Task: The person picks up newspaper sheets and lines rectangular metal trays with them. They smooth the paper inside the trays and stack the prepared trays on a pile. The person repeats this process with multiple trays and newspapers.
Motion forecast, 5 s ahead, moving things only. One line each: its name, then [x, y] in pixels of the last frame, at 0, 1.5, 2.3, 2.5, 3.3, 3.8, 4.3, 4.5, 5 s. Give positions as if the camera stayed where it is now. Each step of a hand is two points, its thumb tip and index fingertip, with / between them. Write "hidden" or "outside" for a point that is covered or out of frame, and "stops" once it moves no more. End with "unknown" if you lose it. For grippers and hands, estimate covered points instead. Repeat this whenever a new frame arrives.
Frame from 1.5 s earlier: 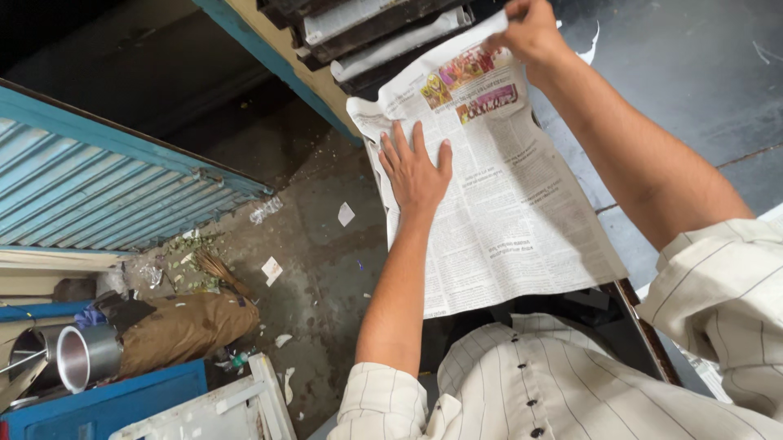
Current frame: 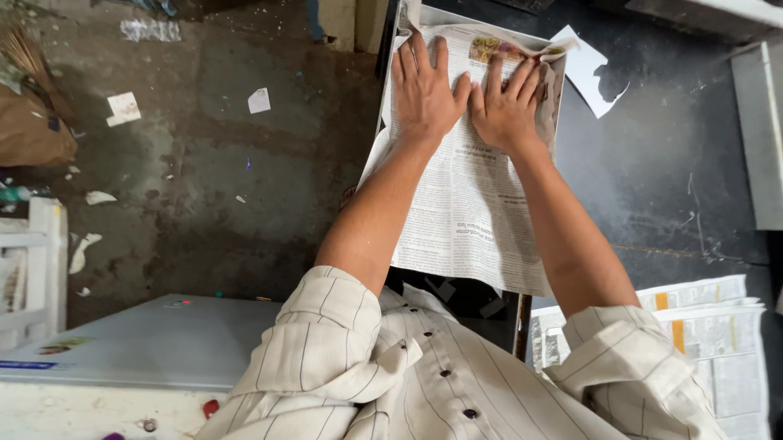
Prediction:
newspaper sheet with colorful photos: [469, 159] [459, 142] [454, 144] [459, 142] [467, 132] [463, 130] [465, 134] [462, 143] [465, 159]
left hand: [467, 75]/[434, 35] [472, 95]/[438, 48] [473, 99]/[433, 37] [474, 95]/[436, 36] [484, 88]/[451, 27] [463, 54]/[441, 5] [457, 64]/[433, 34] [449, 70]/[433, 43] [435, 51]/[427, 57]
right hand: [471, 89]/[498, 56] [433, 196]/[463, 216] [473, 85]/[514, 64] [473, 85]/[520, 69] [491, 87]/[511, 68] [492, 82]/[518, 59] [475, 81]/[507, 54] [416, 164]/[418, 118] [387, 230]/[383, 230]

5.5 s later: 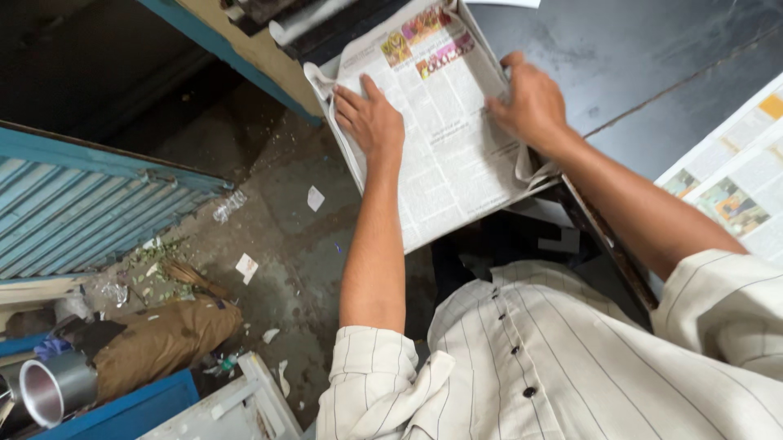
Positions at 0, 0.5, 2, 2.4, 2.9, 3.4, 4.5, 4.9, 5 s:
left hand: [377, 99]/[361, 76] [389, 90]/[369, 71] [425, 93]/[379, 66] [430, 104]/[373, 68] [427, 103]/[361, 70] [427, 107]/[361, 78] [363, 80]/[336, 72] [383, 84]/[349, 75] [385, 81]/[350, 74]
right hand: [497, 99]/[510, 63] [477, 96]/[481, 43] [390, 234]/[386, 226] [395, 277]/[395, 269] [428, 113]/[437, 72] [435, 106]/[447, 37] [427, 92]/[447, 9] [430, 89]/[448, 28] [440, 92]/[454, 69]

